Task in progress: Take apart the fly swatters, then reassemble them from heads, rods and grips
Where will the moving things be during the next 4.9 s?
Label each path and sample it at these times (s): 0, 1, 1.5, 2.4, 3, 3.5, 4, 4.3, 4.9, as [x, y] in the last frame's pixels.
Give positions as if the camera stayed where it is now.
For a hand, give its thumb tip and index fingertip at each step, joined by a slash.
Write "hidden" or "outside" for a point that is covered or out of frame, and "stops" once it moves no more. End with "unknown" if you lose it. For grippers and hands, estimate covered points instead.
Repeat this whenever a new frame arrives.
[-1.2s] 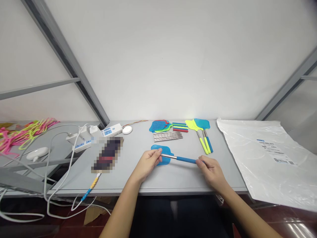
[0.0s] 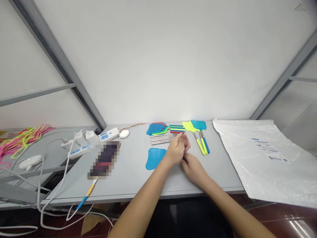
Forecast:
blue mesh fly swatter head: [155, 159] [155, 159] [155, 159] [155, 159] [155, 159] [155, 158] [149, 154] stops
telescopic metal rod with blue grip: [184, 156] [184, 157] [162, 153] [162, 155] [174, 162] [186, 159] [185, 159] [185, 158] [179, 157]
left hand: [187, 134]/[187, 146] [187, 137]/[187, 149] [144, 140]/[151, 144] [147, 146]/[154, 147] [164, 154]/[168, 157] [158, 157]/[160, 155] [159, 159]/[160, 153] [159, 159]/[158, 150] [175, 171]/[169, 156]
right hand: [180, 158]/[179, 160] [181, 159]/[179, 160] [179, 160]/[179, 163] [182, 161]/[183, 168] [179, 165]/[179, 165] [190, 162]/[189, 161] [190, 161]/[187, 157] [188, 161]/[185, 154] [177, 169]/[181, 153]

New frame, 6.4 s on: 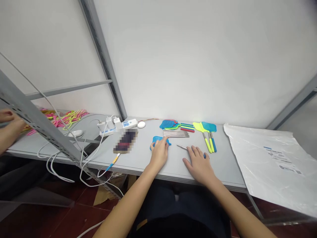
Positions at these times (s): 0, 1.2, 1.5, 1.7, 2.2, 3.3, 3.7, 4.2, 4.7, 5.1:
blue mesh fly swatter head: [158, 142] [163, 146] [163, 146] [163, 146] [164, 146] [164, 146] [164, 147] [162, 147] stops
left hand: [167, 145]/[170, 139] [169, 151]/[171, 144] [169, 151]/[171, 144] [169, 150]/[171, 144] [169, 149]/[170, 143] [169, 149]/[170, 143] [169, 150]/[170, 144] [164, 141]/[166, 137] [159, 138]/[159, 138] [162, 141]/[162, 141]
right hand: [185, 158]/[188, 148] [182, 151]/[181, 152] [181, 151]/[181, 152] [181, 151]/[181, 152] [181, 151]/[181, 152] [180, 152]/[180, 153] [180, 152]/[180, 153] [180, 153]/[180, 153] [182, 151]/[180, 151] [182, 151]/[181, 150]

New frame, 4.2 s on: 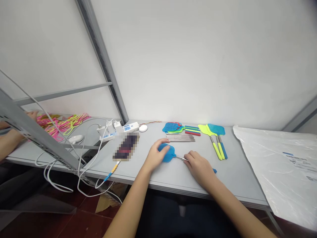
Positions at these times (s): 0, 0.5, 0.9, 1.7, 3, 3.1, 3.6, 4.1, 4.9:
blue mesh fly swatter head: [166, 153] [163, 153] [164, 154] [164, 151] [169, 120] [169, 122] [159, 116] [155, 114] [151, 118]
telescopic metal rod with blue grip: [192, 162] [193, 160] [194, 159] [193, 157] [188, 134] [188, 134] [187, 130] [188, 128] [192, 128]
left hand: [168, 147]/[170, 143] [162, 144]/[162, 143] [166, 147]/[165, 147] [164, 143]/[163, 143] [179, 123]/[185, 126] [179, 124]/[186, 128] [170, 118]/[177, 121] [169, 118]/[173, 120] [178, 122]/[182, 124]
right hand: [186, 160]/[186, 160] [188, 159]/[187, 158] [189, 159]/[187, 158] [189, 157]/[191, 157] [187, 136]/[187, 135] [188, 138]/[189, 137] [189, 135]/[190, 134] [191, 132]/[190, 130] [194, 130]/[193, 130]

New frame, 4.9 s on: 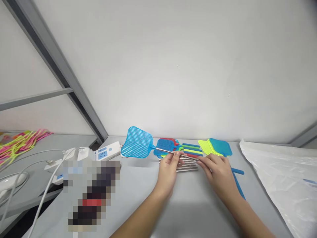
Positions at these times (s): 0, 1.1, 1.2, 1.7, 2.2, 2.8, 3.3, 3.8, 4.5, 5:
blue mesh fly swatter head: [137, 143] [96, 128] [92, 129] [106, 144] [91, 134] [109, 145] [95, 136] [90, 137] [69, 135] [50, 140]
telescopic metal rod with blue grip: [197, 159] [178, 149] [179, 148] [181, 154] [178, 147] [190, 154] [185, 150] [198, 151] [180, 149] [157, 149]
left hand: [177, 151]/[183, 151] [152, 140]/[158, 141] [153, 140]/[159, 141] [178, 152]/[184, 152] [161, 141]/[167, 143] [175, 148]/[183, 150] [170, 145]/[178, 147] [168, 144]/[178, 147] [168, 144]/[174, 146] [172, 145]/[179, 147]
right hand: [201, 161]/[198, 159] [207, 158]/[205, 155] [210, 157]/[209, 154] [204, 160]/[202, 157] [214, 154]/[213, 153] [211, 156]/[209, 154] [213, 155]/[212, 154] [216, 156]/[214, 153] [214, 155]/[212, 152] [211, 155]/[208, 154]

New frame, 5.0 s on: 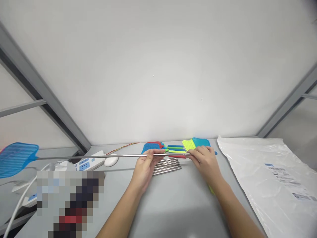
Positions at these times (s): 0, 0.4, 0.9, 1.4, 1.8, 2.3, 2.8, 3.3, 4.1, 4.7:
blue mesh fly swatter head: [16, 159] [33, 154] [51, 149] [54, 152] [77, 151] [93, 145] [108, 147] [125, 150] [113, 151] [127, 155]
telescopic metal rod with blue grip: [139, 155] [138, 152] [148, 148] [163, 150] [186, 152] [194, 150] [206, 151] [215, 154] [193, 152] [200, 159]
left hand: [152, 150]/[159, 151] [144, 145]/[153, 148] [114, 143]/[126, 140] [130, 144]/[138, 143] [137, 145]/[147, 144] [131, 145]/[139, 145] [121, 145]/[128, 144] [138, 148]/[144, 146] [126, 147]/[134, 144] [144, 153]/[156, 151]
right hand: [189, 154]/[188, 154] [194, 150]/[194, 150] [210, 146]/[207, 145] [196, 151]/[191, 148] [196, 152]/[193, 149] [199, 150]/[196, 148] [199, 150]/[198, 148] [193, 152]/[194, 152] [196, 153]/[196, 151] [184, 159]/[184, 158]

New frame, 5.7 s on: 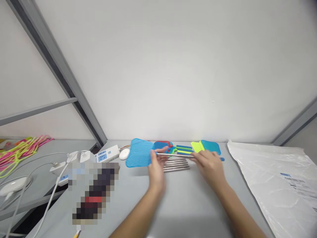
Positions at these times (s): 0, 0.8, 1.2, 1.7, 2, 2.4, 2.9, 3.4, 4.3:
blue mesh fly swatter head: [140, 153] [113, 149] [134, 150] [139, 144] [144, 139] [151, 140] [148, 142] [155, 139] [210, 145]
telescopic metal rod with blue grip: [190, 157] [164, 150] [181, 158] [172, 163] [173, 161] [176, 159] [177, 161] [181, 163] [220, 167]
left hand: [150, 151]/[160, 151] [126, 145]/[134, 143] [151, 150]/[160, 151] [153, 147]/[163, 148] [153, 147]/[160, 145] [151, 147]/[157, 146] [151, 148]/[156, 145] [155, 146]/[158, 144] [178, 164]/[180, 164]
right hand: [195, 158]/[193, 155] [195, 159]/[195, 150] [201, 154]/[191, 153] [180, 170]/[177, 166] [181, 169]/[180, 169] [184, 169]/[183, 168] [183, 169]/[182, 168] [187, 172]/[183, 161] [225, 173]/[225, 171]

